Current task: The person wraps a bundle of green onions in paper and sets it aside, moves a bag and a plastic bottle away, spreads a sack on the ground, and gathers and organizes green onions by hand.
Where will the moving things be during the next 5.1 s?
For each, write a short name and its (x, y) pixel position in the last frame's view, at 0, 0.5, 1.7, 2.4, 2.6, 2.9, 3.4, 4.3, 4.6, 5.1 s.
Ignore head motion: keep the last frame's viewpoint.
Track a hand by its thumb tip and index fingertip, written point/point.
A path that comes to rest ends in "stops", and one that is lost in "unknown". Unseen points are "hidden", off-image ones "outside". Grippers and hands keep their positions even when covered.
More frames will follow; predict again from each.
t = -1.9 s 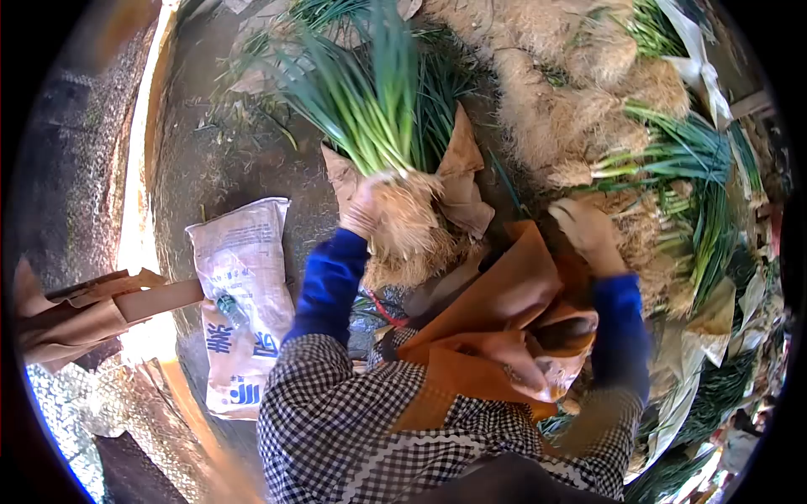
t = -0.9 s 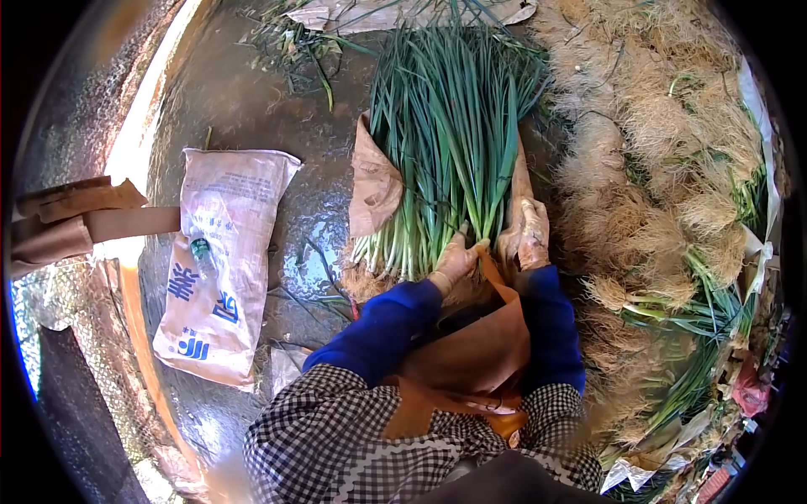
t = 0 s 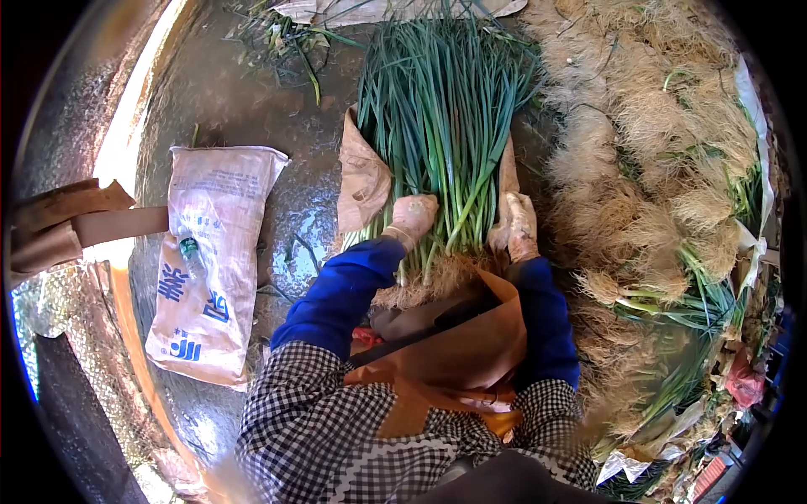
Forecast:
large bundle of green onions: (435, 149) (435, 149) (435, 149) (421, 131) (416, 136) (386, 184) (325, 209) (111, 442) (119, 442) (136, 325)
tan wrapping sheet: (362, 180) (364, 187) (352, 188) (386, 173) (387, 187) (388, 184) (319, 188) (132, 457) (120, 435) (138, 315)
left hand: (438, 207)/(428, 209) (449, 206)/(444, 215) (340, 244)/(320, 229) (437, 224)/(439, 214) (437, 241)/(436, 219) (314, 291)/(314, 280) (283, 303)/(272, 287) (208, 420)/(200, 404) (185, 438)/(177, 423) (179, 332)/(178, 321)
right hand: (512, 189)/(509, 192) (475, 178)/(488, 186) (533, 202)/(533, 201) (438, 194)/(451, 183) (458, 187)/(460, 177) (448, 162)/(446, 154) (360, 131)/(350, 134) (122, 463)/(121, 457) (101, 426)/(104, 433) (125, 297)/(129, 299)

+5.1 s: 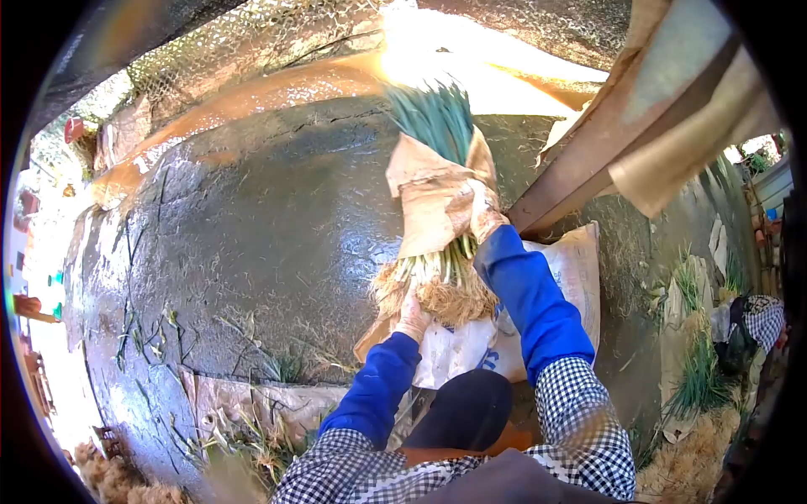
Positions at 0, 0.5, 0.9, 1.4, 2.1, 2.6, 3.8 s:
large bundle of green onions: (438, 208) (467, 195) stops
tan wrapping sheet: (435, 195) (463, 188) (459, 192) (457, 196) (440, 206) stops
white sack with blue logo: (504, 328) (504, 328) (478, 326) (511, 318) (499, 299) stops
left hand: (414, 275)/(428, 270) (457, 272)/(447, 266) (425, 315)/(400, 301) (463, 301)/(450, 285) (434, 278)/(436, 289) (463, 273)/(451, 273) (426, 339)/(429, 339)
right hand: (471, 178)/(463, 182) (508, 165)/(499, 164) (500, 182)/(497, 180) (502, 189)/(498, 192) (462, 218)/(479, 215) stops

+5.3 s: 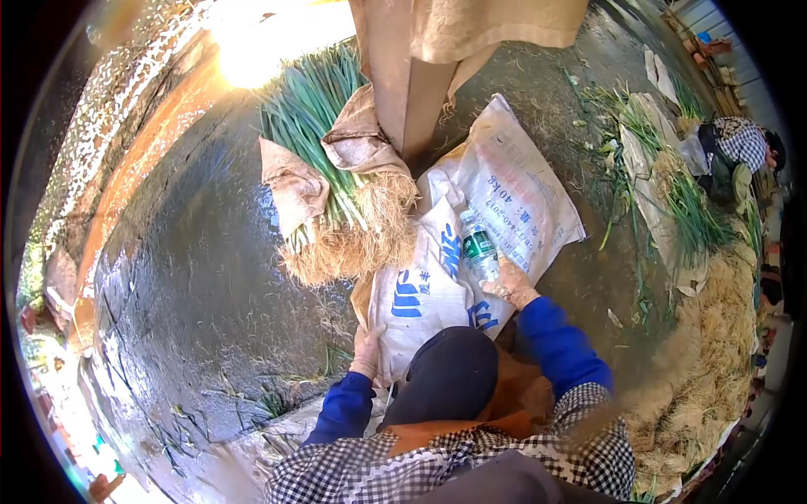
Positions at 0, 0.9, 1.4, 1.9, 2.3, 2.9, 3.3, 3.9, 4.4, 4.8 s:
white sack with blue logo: (460, 239) (470, 243) (485, 243) (534, 266) (688, 385) outside outside outside outside outside
plastic bottle with green label: (478, 247) (493, 246) (510, 239) (548, 252) (671, 372) outside outside outside outside outside
left hand: (384, 328)/(378, 314) (382, 320)/(374, 308) (381, 314)/(372, 295) (486, 368)/(464, 308) (679, 431)/(709, 393) outside/(671, 496) outside outside outside (579, 485)/(579, 482)
right hand: (481, 285)/(501, 248) (488, 262)/(492, 247) (510, 265)/(520, 239) (539, 273)/(544, 260) (653, 381)/(655, 366) outside outside outside outside outside

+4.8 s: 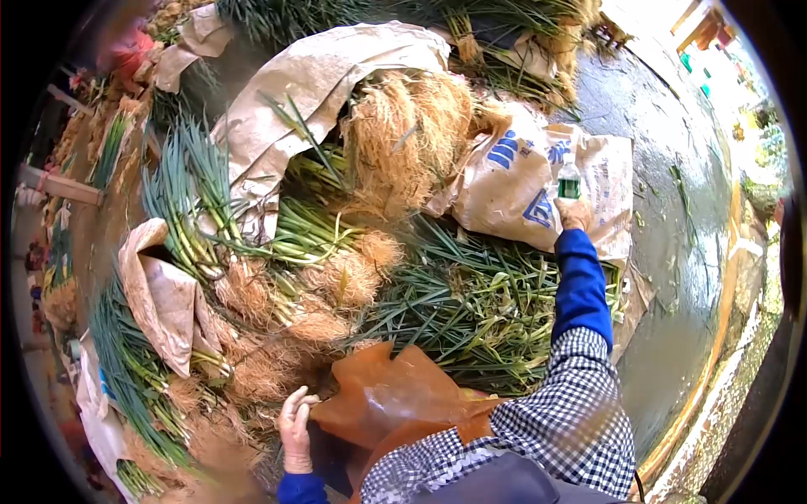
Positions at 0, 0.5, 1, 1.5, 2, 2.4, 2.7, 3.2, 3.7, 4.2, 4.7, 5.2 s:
white sack with blue and red band: (161, 300) (161, 300) (161, 300) (161, 300) (153, 280) (153, 252) (90, 455) outside outside (346, 497) outside (343, 500)
plain white sack: (303, 88) (303, 88) (303, 88) (303, 88) (303, 88) (303, 88) (303, 88) (303, 88) (303, 88) (303, 88) (303, 88) (265, 115)
left hand: (306, 406)/(303, 389) (361, 447)/(354, 438) outside/(247, 493) (352, 457)/(333, 446) (314, 452)/(308, 440) outside outside outside unknown
right hand: (556, 198)/(574, 195) (456, 359)/(456, 325) (401, 241)/(398, 225) (183, 335)/(168, 296) (155, 258)/(154, 240) (139, 181)/(156, 193) unknown

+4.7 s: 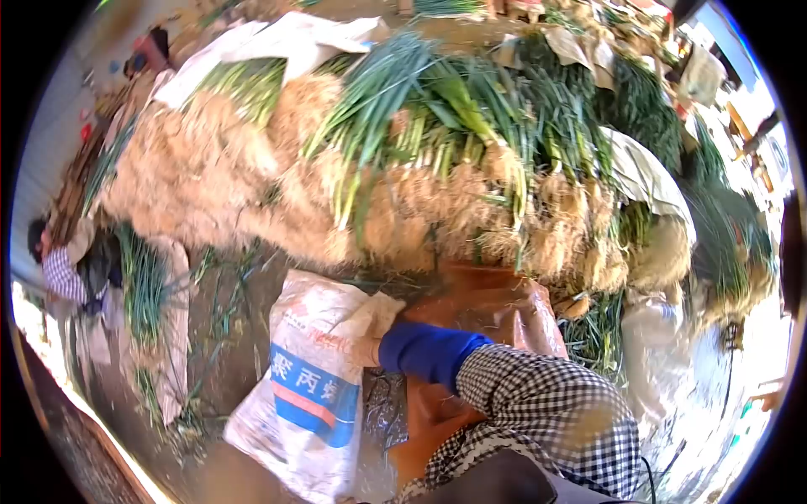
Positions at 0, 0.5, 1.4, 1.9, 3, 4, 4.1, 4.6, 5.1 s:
white sack with blue and red band: (313, 384) (327, 374) (327, 374) (327, 374) hidden hidden hidden hidden hidden
plain white sack: (646, 176) (658, 178) (700, 130) hidden (325, 362) (334, 375) stops
small bunch of green onions: (473, 120) (473, 120) (473, 120) (473, 120) (473, 120) (473, 120) (469, 111) (522, 197) (515, 204)
left hand: (290, 461)/(278, 460) (326, 386)/(316, 382) (664, 122)/(641, 72) unknown
right hand: (342, 373)/(332, 359) (622, 189)/(629, 177) unknown

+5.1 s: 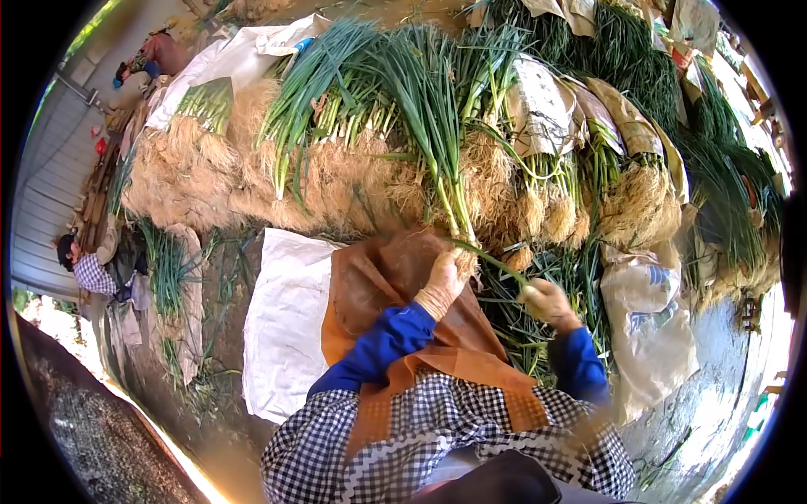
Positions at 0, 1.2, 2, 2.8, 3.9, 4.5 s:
small bunch of green onions: (438, 157) (442, 158) (421, 163) (423, 169) (441, 171) (447, 166)
left hand: (462, 243)/(470, 239) (469, 264)/(464, 247) (443, 259)/(450, 251) (442, 251)/(450, 245) (448, 260)/(465, 257) (458, 255)/(466, 248)
right hand: (526, 288)/(523, 299) (448, 223)/(460, 213) (451, 186)/(454, 171) (572, 298)/(581, 297) (445, 205)/(441, 190) (518, 264)/(525, 243)

